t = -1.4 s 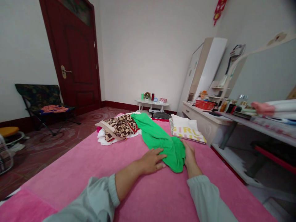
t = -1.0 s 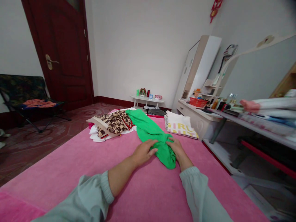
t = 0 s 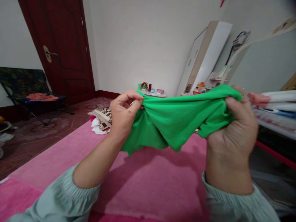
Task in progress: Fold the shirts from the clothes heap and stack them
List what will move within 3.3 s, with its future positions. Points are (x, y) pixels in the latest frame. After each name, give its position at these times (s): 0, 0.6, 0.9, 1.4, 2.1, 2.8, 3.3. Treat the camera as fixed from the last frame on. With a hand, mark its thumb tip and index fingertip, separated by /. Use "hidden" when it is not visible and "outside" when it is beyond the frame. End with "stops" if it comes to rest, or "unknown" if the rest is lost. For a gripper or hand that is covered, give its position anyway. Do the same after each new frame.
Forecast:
green T-shirt: (176, 120) (143, 150) (143, 144) (156, 130) (163, 126) (162, 167) (154, 166)
left hand: (143, 99)/(143, 99) (135, 125)/(136, 121) (135, 124)/(136, 122) (140, 122)/(140, 122) (135, 118)/(138, 114) (157, 141)/(154, 128) (151, 127)/(152, 124)
right hand: (223, 99)/(235, 89) (156, 132)/(156, 126) (138, 172)/(139, 159) (180, 116)/(181, 117) (190, 117)/(192, 118) (191, 119)/(190, 123) (169, 130)/(165, 128)

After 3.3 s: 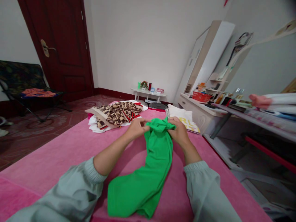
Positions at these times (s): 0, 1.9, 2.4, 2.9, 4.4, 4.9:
green T-shirt: (153, 166) (153, 161) (153, 136) (148, 150) (158, 127) (162, 122)
left hand: (151, 127)/(151, 123) (121, 155)/(119, 155) (135, 98)/(132, 92) (127, 192)/(134, 170) (157, 136)/(155, 142) unknown
right hand: (168, 130)/(165, 128) (180, 120)/(179, 120) (188, 112)/(192, 107) (167, 173)/(160, 164) unknown

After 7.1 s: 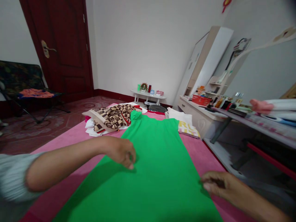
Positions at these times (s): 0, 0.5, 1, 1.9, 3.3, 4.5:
green T-shirt: (153, 166) (158, 158) (151, 152) hidden (147, 152) (147, 152)
brown and cream patterned garment: (111, 117) (111, 117) (111, 117) (111, 117) (113, 113) (108, 111)
left hand: (131, 168)/(135, 165) (155, 136)/(151, 129) (147, 125)/(144, 120) (151, 129)/(150, 127) (131, 124)/(131, 115) (123, 108)/(120, 105)
right hand: (205, 188)/(204, 188) (177, 130)/(178, 130) (159, 129)/(155, 127) unknown

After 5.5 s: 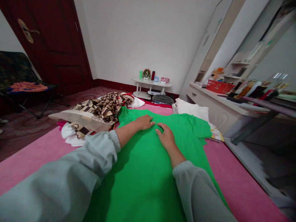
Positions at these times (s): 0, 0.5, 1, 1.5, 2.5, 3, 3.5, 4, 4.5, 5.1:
green T-shirt: (150, 160) (153, 160) (151, 160) (153, 161) (164, 158) (168, 156) (167, 156) (155, 161) (152, 165) (155, 167)
left hand: (153, 122)/(151, 119) (151, 119)/(147, 113) (154, 124)/(151, 116) (152, 123)/(146, 116) (147, 129)/(142, 122) (147, 129)/(142, 122) (147, 129)/(142, 122) (144, 128)/(143, 124) (128, 125)/(125, 121) (156, 144)/(162, 135)
right hand: (157, 129)/(156, 124) (158, 123)/(162, 118) (157, 122)/(157, 117) (159, 122)/(163, 117) unknown

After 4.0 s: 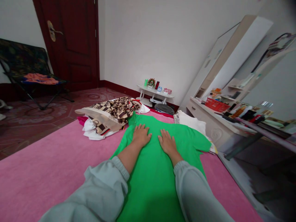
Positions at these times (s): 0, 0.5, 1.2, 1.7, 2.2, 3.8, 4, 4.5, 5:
green T-shirt: (156, 163) (154, 166) (156, 170) (146, 178) (144, 180) (162, 165) (163, 164) (164, 163) (166, 168)
left hand: (150, 133)/(149, 128) (137, 128)/(134, 123) (160, 147)/(166, 141) (122, 168)/(120, 155) unknown
right hand: (159, 136)/(160, 130) (159, 136)/(161, 131) (165, 134)/(165, 129) (161, 133)/(165, 127) (151, 130)/(151, 126) (163, 125)/(164, 124) (168, 126)/(168, 123) (163, 127)/(161, 120) (167, 129)/(165, 125)

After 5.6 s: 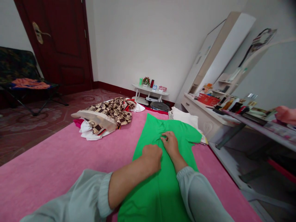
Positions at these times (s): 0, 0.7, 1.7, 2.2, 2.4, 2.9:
green T-shirt: (164, 166) (165, 166) (165, 157) (167, 157) (166, 156) (164, 167)
left hand: (158, 160)/(158, 156) (161, 160)/(159, 161) (155, 146)/(157, 139) stops
right hand: (163, 137)/(161, 135) (168, 135)/(167, 132) (169, 125)/(170, 124) (174, 126)/(176, 126) (171, 123)/(170, 122) (157, 126)/(156, 125)

